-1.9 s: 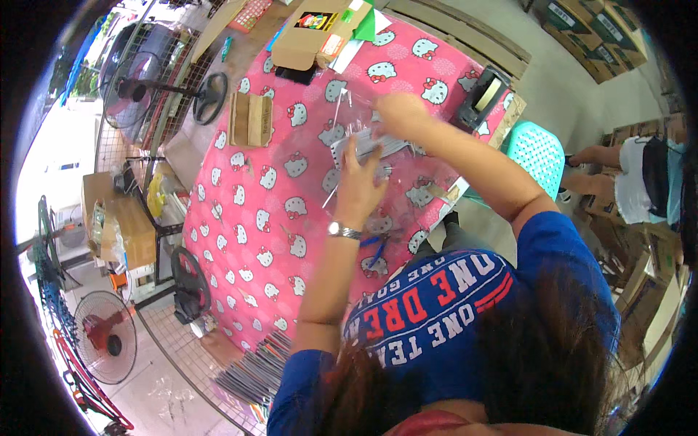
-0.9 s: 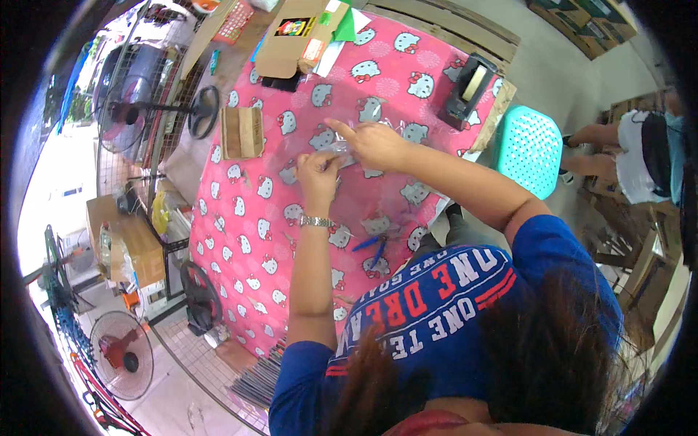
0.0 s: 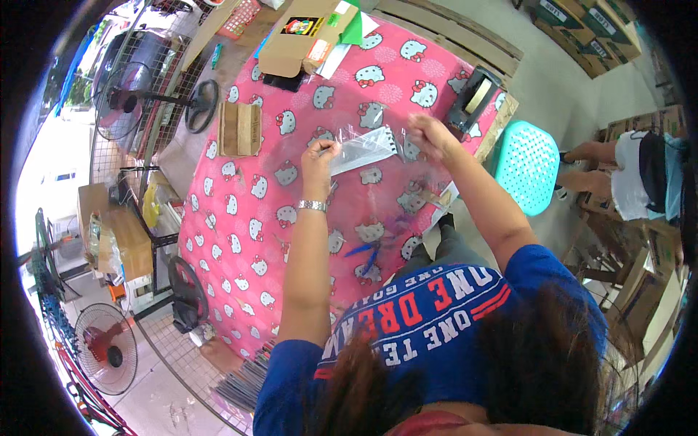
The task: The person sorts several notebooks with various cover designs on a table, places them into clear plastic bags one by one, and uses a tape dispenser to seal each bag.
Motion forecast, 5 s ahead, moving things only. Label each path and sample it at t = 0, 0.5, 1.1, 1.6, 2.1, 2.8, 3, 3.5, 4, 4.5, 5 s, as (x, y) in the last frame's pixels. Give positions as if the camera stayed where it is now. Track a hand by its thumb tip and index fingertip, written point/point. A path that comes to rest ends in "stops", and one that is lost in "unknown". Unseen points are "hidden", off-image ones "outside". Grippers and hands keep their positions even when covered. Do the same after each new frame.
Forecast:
plastic-wrapped notebook bundle: (361, 150) (356, 156) (343, 199) (345, 205) (342, 205) (345, 197) (344, 200) (344, 203) (345, 207) (338, 197) (353, 192)
left hand: (338, 147)/(336, 144) (316, 155)/(307, 151) (340, 217)/(331, 205) (301, 236)/(303, 214) (338, 231)/(336, 207) (393, 229)/(363, 197) (387, 226)/(361, 197) (378, 230)/(356, 204) (336, 217)/(319, 186) (339, 208)/(330, 198) (341, 198)/(333, 189)
right hand: (413, 117)/(415, 122) (353, 139)/(357, 125) (391, 193)/(359, 162) (383, 180)/(377, 173) (381, 229)/(357, 208) (457, 128)/(455, 134) (407, 137)/(406, 138) (363, 196)/(366, 171) (358, 207)/(337, 188) (347, 198)/(332, 159) (468, 117)/(467, 125)

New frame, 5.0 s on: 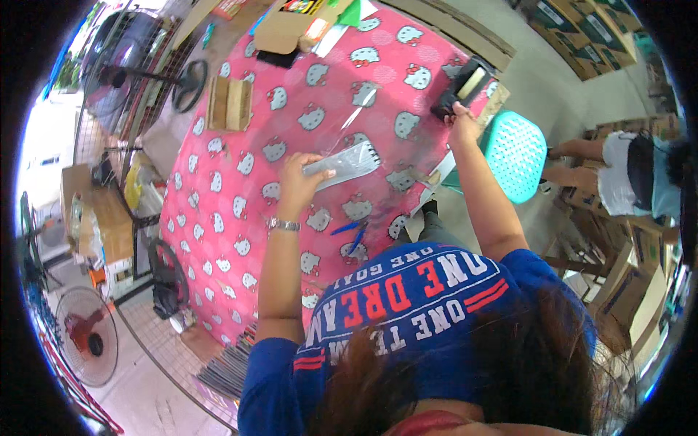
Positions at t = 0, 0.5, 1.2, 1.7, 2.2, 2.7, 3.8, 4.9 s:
plastic-wrapped notebook bundle: (342, 165) (339, 170) (334, 147) (384, 40) (364, 43) stops
stack of spiral notebooks: hidden hidden hidden (215, 391) (215, 391) (225, 393) (281, 226) (337, 197)
left hand: (329, 173)/(321, 164) (319, 169)/(318, 166) (285, 156)/(287, 164) (275, 254)/(278, 248) (214, 430)/(217, 432) (221, 410)/(237, 404) (267, 256)/(271, 231) (342, 206)/(327, 192)
right hand: (458, 101)/(457, 109) (319, 130)/(323, 132) (365, 164)/(358, 133) (398, 24)/(403, 36) (225, 174)/(209, 162) (231, 402)/(227, 379) (317, 219)/(286, 187) (359, 195)/(332, 159)

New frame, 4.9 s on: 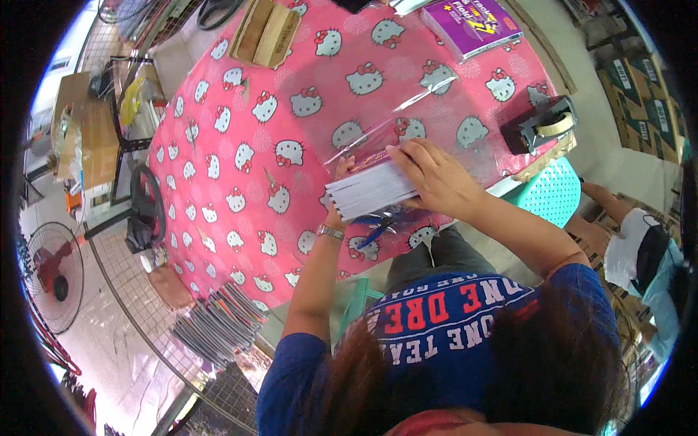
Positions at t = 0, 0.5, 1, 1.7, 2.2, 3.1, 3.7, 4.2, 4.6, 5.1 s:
stack of spiral notebooks: (373, 185) (389, 140) (394, 116) (390, 114) (390, 114) (390, 114) (386, 125) (388, 122) (386, 119) (383, 117)
clear plastic wrapping sheet: (387, 114) (387, 114) (387, 114) (392, 163) (397, 162) (392, 138) (381, 129) (377, 112) (390, 116) (388, 115)
left hand: (369, 190)/(356, 168) (359, 178)/(356, 152) (356, 102)/(354, 101) (380, 231)/(363, 217) (384, 230)/(368, 216) (325, 164)/(321, 159) (422, 174)/(408, 145) (398, 149)/(389, 131) (321, 104)/(317, 77) (384, 129)/(378, 94)
right hand: (406, 200)/(394, 148) (416, 152)/(436, 115) (424, 127)/(444, 117) (398, 214)/(398, 206) (397, 203)/(400, 200) (466, 96)/(458, 91) (359, 57)/(359, 50) (366, 75)/(357, 66) (389, 116)/(383, 108) (385, 110)/(384, 107)

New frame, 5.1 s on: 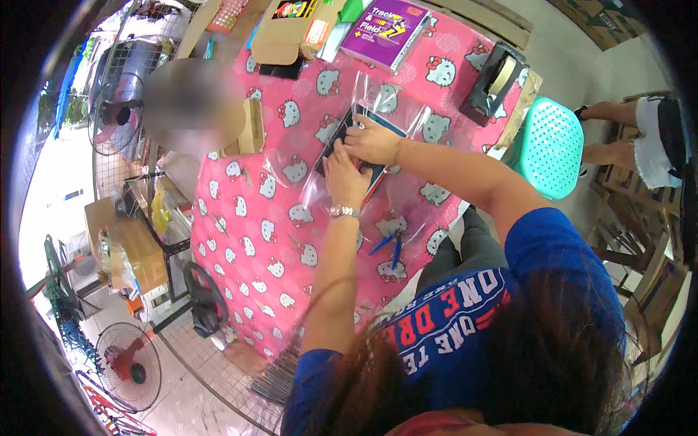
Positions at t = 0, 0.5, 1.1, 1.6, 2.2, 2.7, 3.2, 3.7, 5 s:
clear plastic wrapping sheet: (361, 150) (366, 141) (356, 142) (358, 147) (355, 149) (359, 157) (357, 164) (346, 161) (356, 164)
left hand: (359, 166)/(338, 140) (356, 154)/(353, 154) (366, 161)/(343, 149) (384, 173)/(353, 152) (385, 183)/(358, 161) (287, 139)/(318, 147) (276, 213)/(309, 163) (321, 202)/(331, 173) (391, 210)/(377, 172)
right hand: (353, 149)/(351, 147) (374, 202)/(360, 171) (487, 102)/(485, 110) (345, 137)/(349, 138) (371, 133)/(364, 117) (394, 161)/(389, 173) (407, 192)/(390, 162) (368, 216)/(361, 180) (374, 157)/(383, 134)

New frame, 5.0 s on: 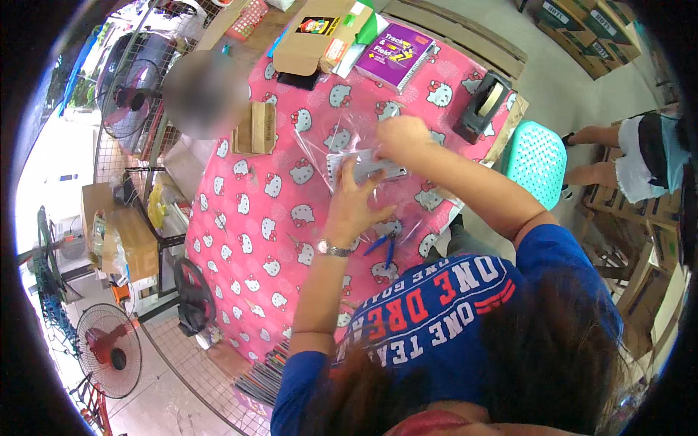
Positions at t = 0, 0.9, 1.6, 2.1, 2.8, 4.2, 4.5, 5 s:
stack of spiral notebooks: (366, 167) (369, 169) (369, 164) (367, 163) (370, 167) (371, 176) (347, 181) (371, 192)
clear plastic wrapping sheet: (364, 163) (370, 165) (370, 162) (369, 160) (374, 163) (364, 166) (353, 195) (365, 182)
left hand: (392, 205)/(382, 171) (348, 195)/(336, 145) (355, 171)/(347, 155) (352, 160)/(351, 152) (351, 157)/(351, 151) (327, 194)/(334, 186) (378, 212)/(382, 202) (328, 203)/(314, 188)
right hand: (379, 160)/(389, 141) (369, 159)/(369, 97) (381, 155)/(375, 116) (468, 145)/(467, 147) (451, 158)/(445, 164) (382, 193)/(346, 169) (382, 182)/(350, 138) (391, 166)/(381, 144)

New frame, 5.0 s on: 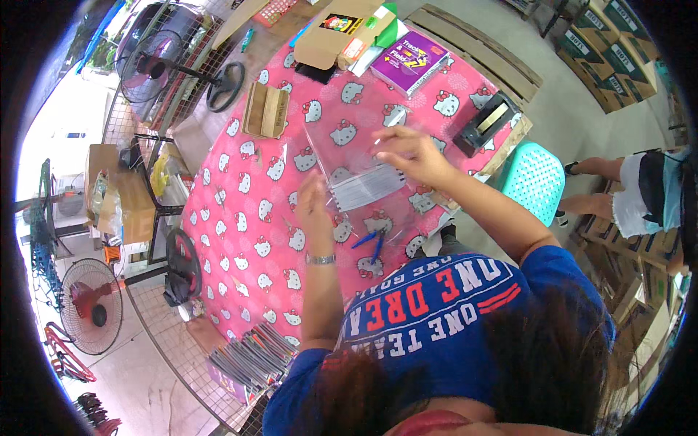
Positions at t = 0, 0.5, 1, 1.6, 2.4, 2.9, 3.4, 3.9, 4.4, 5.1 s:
clear plastic wrapping sheet: (362, 174) (363, 178) (364, 173) (368, 173) (363, 183) (364, 178) (367, 193) (360, 179) (365, 179) (371, 180)
left hand: (325, 190)/(314, 174) (333, 214)/(343, 189) (381, 211)/(366, 184) (407, 220)/(383, 183) (395, 206)/(366, 177) (387, 216)/(368, 183) (360, 204)/(355, 175) (355, 188)/(347, 184) (355, 185)/(349, 174) (354, 173)/(354, 163)
right hand: (388, 161)/(382, 141) (392, 199)/(383, 180) (391, 214)/(374, 188) (474, 149)/(471, 152) (361, 174)/(365, 165) (377, 169)/(382, 148) (378, 207)/(370, 187) (374, 171)/(368, 147) (472, 144)/(471, 150) (374, 170)/(386, 162)

